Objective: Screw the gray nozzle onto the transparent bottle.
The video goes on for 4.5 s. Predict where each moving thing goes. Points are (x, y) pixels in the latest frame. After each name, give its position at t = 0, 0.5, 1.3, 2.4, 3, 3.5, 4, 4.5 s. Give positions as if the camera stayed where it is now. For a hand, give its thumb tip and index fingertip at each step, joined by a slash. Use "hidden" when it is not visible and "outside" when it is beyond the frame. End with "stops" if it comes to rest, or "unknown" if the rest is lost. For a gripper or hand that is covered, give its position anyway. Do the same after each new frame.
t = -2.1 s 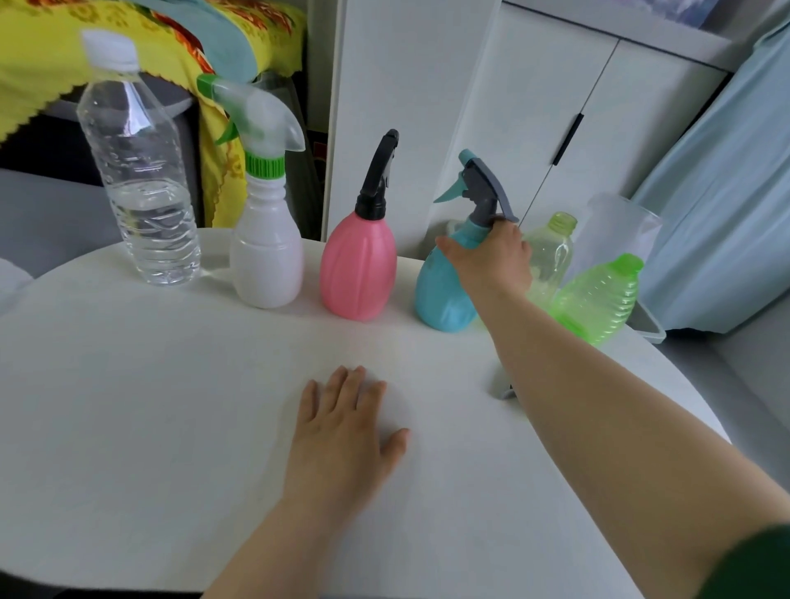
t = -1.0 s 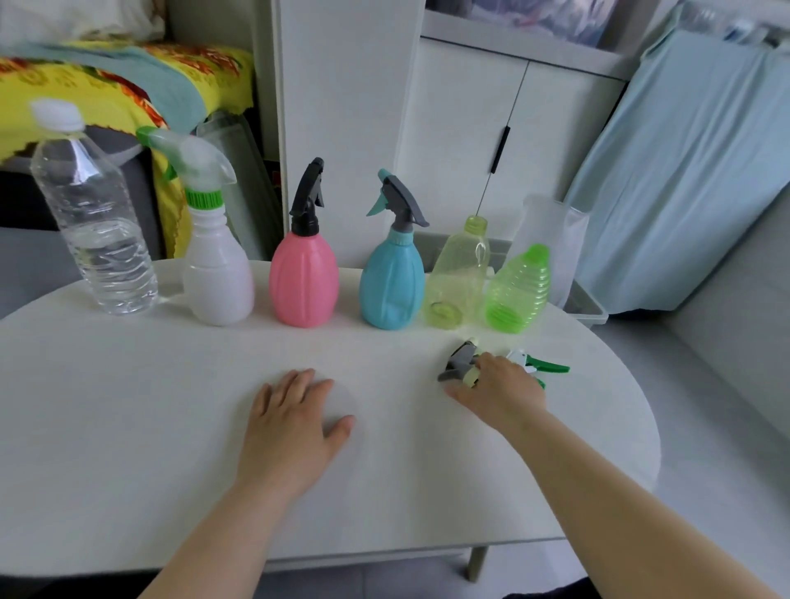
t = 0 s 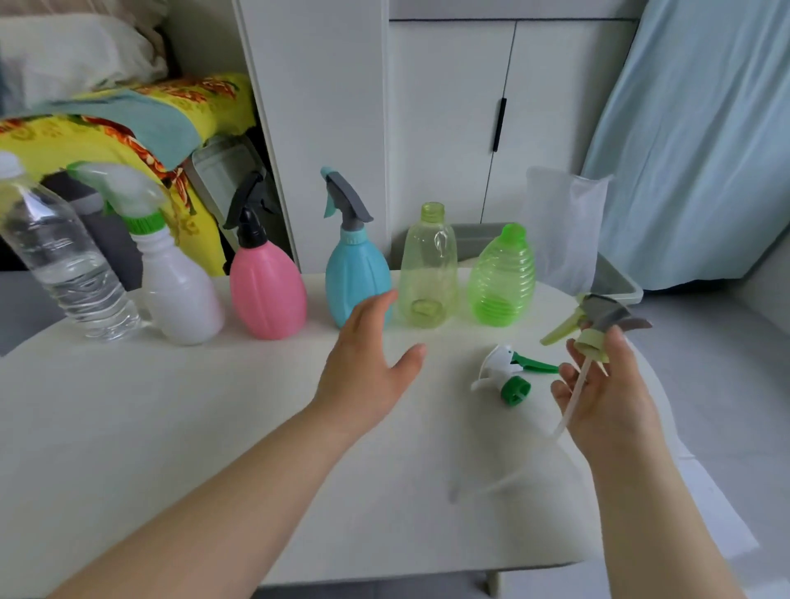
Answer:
gray spray nozzle with pale green trigger: (600, 319) (633, 319) (643, 320) (674, 342) (697, 349) (640, 304) (556, 254) (538, 245)
transparent yellowish bottle: (428, 269) (428, 269) (455, 254) (444, 379) (441, 375) (471, 382) (457, 363) (452, 363)
left hand: (418, 340)/(391, 283) (454, 230)/(399, 201) (475, 258)/(427, 217) (451, 415)/(472, 327) (447, 411)/(471, 324) (477, 424)/(509, 334) (485, 397)/(471, 321) (479, 388)/(458, 321)
right hand: (601, 325)/(577, 330) (623, 333)/(597, 341) (638, 324)/(614, 321) (670, 334)/(644, 330) (694, 342)/(671, 338) (610, 327)/(597, 315) (524, 294)/(510, 266) (514, 273)/(514, 253)

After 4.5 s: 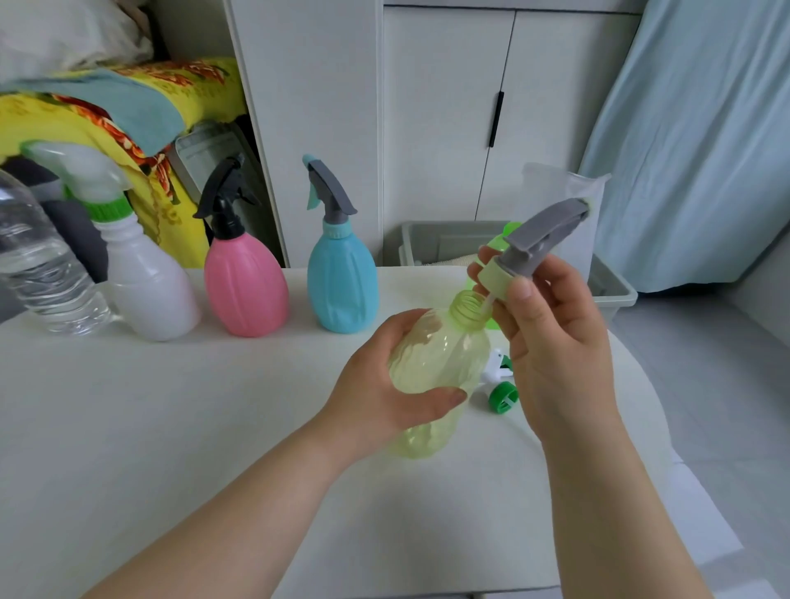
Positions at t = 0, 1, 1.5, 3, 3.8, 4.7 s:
gray spray nozzle with pale green trigger: (531, 243) (463, 256) (472, 258) (440, 263) (418, 273) (417, 266)
left hand: (464, 398)/(443, 325) (460, 395)/(428, 322) (459, 402)/(439, 317) (459, 413)/(446, 327) (457, 414)/(455, 329) (462, 410)/(443, 333)
right hand: (504, 275)/(505, 252) (418, 309)/(436, 297) (408, 308)/(422, 290) (431, 300)/(423, 262) (425, 317)/(415, 274) (429, 311)/(440, 274)

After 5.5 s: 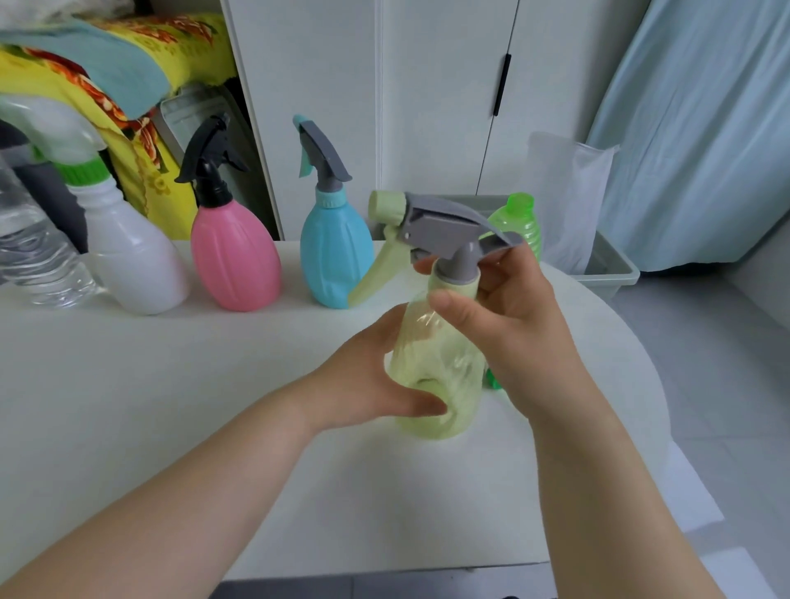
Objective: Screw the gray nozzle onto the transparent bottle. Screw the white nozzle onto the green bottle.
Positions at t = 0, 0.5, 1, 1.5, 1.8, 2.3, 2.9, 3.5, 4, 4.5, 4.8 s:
gray spray nozzle with pale green trigger: (439, 230) (436, 220) (442, 215) (448, 215) (438, 211) (493, 221) (447, 239) (471, 124) (436, 123) (431, 130) (429, 130)
transparent yellowish bottle: (437, 366) (435, 353) (433, 356) (437, 355) (434, 352) (423, 372) (396, 377) (412, 296) (419, 245) (417, 251) (424, 239)
left hand: (451, 406)/(448, 308) (459, 399)/(427, 303) (455, 399)/(435, 302) (454, 402)/(437, 313) (454, 398)/(431, 297) (437, 442)/(417, 330) (413, 451)/(383, 352) (357, 385)/(346, 335) (365, 388)/(363, 343) stops
right hand: (423, 300)/(449, 256) (440, 288)/(452, 254) (424, 286)/(426, 241) (436, 287)/(444, 249) (423, 279)/(470, 255) (443, 299)/(446, 282) (402, 284)/(407, 306) (424, 210)/(436, 188) (414, 173)/(441, 157) (397, 188)/(437, 173) (429, 208)/(467, 182)

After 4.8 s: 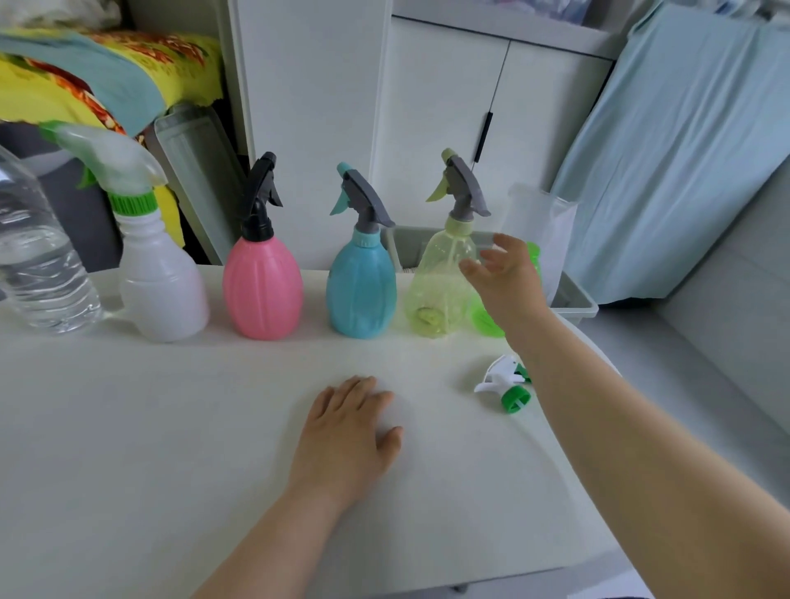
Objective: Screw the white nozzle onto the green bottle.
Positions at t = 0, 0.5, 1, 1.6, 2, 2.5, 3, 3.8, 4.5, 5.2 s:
white spray nozzle with green trigger: (504, 379) (504, 378) (647, 331) (661, 354) (662, 357) (712, 350) (714, 315) (592, 300) (563, 302) (552, 306)
green ribbed bottle: (491, 311) (491, 311) (491, 311) (509, 290) (507, 289) (493, 345) (473, 367) (504, 373) (502, 379) (490, 386)
left hand: (398, 415)/(391, 371) (399, 416)/(395, 376) (402, 419)/(403, 388) (532, 308)/(490, 248) (537, 311)/(486, 262) (525, 386)/(497, 300) (497, 411)/(478, 317) (531, 417)/(504, 324) (528, 426)/(520, 351) (522, 430)/(511, 353)
right hand: (460, 254)/(488, 233) (500, 397)/(519, 383) (647, 340)/(623, 331) (646, 360)/(636, 358) (648, 360)/(639, 354) (697, 347)/(691, 339) (692, 314)/(690, 307) (562, 337)/(564, 314) (535, 343)/(528, 322) (500, 337)/(510, 316)

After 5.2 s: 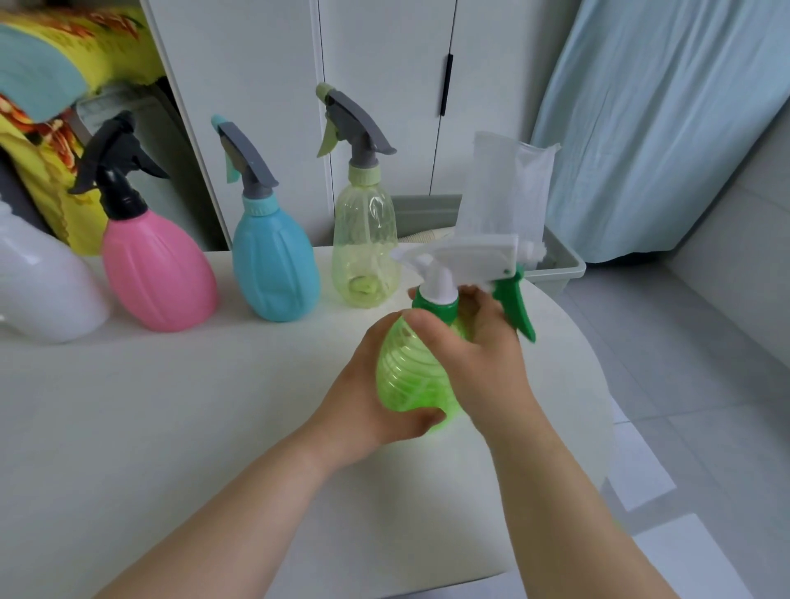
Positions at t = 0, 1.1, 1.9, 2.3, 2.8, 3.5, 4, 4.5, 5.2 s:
white spray nozzle with green trigger: (467, 266) (460, 274) (449, 282) (422, 262) (424, 257) (423, 264) (417, 263) (462, 244) (523, 279)
green ribbed bottle: (416, 367) (416, 369) (417, 369) (415, 369) (417, 368) (419, 367) (416, 367) (414, 360) (434, 373)
left hand: (446, 417)/(422, 327) (438, 419)/(421, 323) (433, 420)/(420, 326) (435, 417)/(420, 322) (432, 416)/(417, 325) (436, 414)/(418, 328) (438, 412)/(419, 322) (437, 440)/(397, 303) (449, 436)/(412, 318)
right hand: (399, 309)/(416, 282) (422, 318)/(413, 276) (429, 312)/(427, 302) (406, 314)/(416, 309) (403, 317)/(431, 283) (417, 316)/(440, 296) (416, 315)/(439, 295) (408, 301)/(426, 298) (448, 299)/(453, 315)

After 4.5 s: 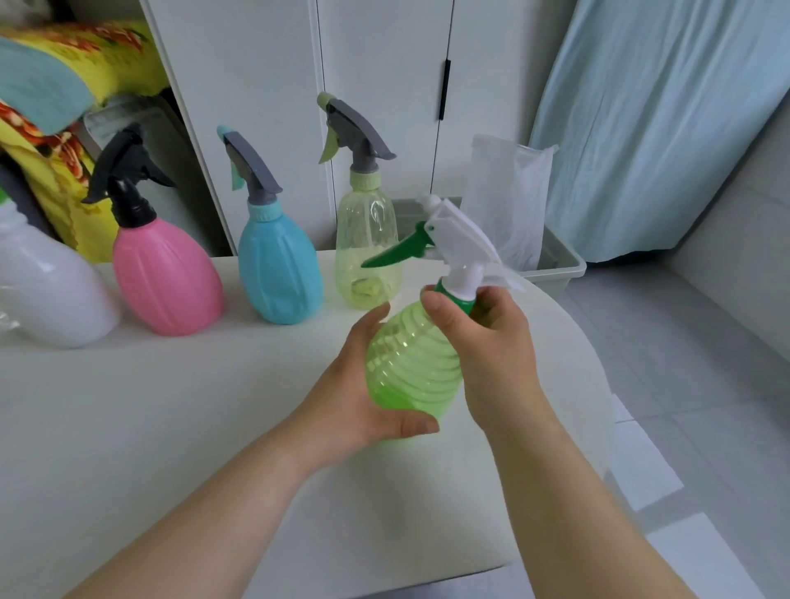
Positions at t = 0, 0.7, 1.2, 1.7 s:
white spray nozzle with green trigger: (459, 245) (519, 277) (521, 229) (465, 170)
green ribbed bottle: (415, 358) (435, 370) (457, 324) (439, 267)
left hand: (439, 434)/(398, 303) (450, 432)/(412, 317) (331, 394)/(308, 339) (325, 389)/(306, 343)
right hand: (409, 301)/(426, 297) (448, 298)/(452, 313) (466, 272)/(480, 267) (431, 209)/(465, 197)

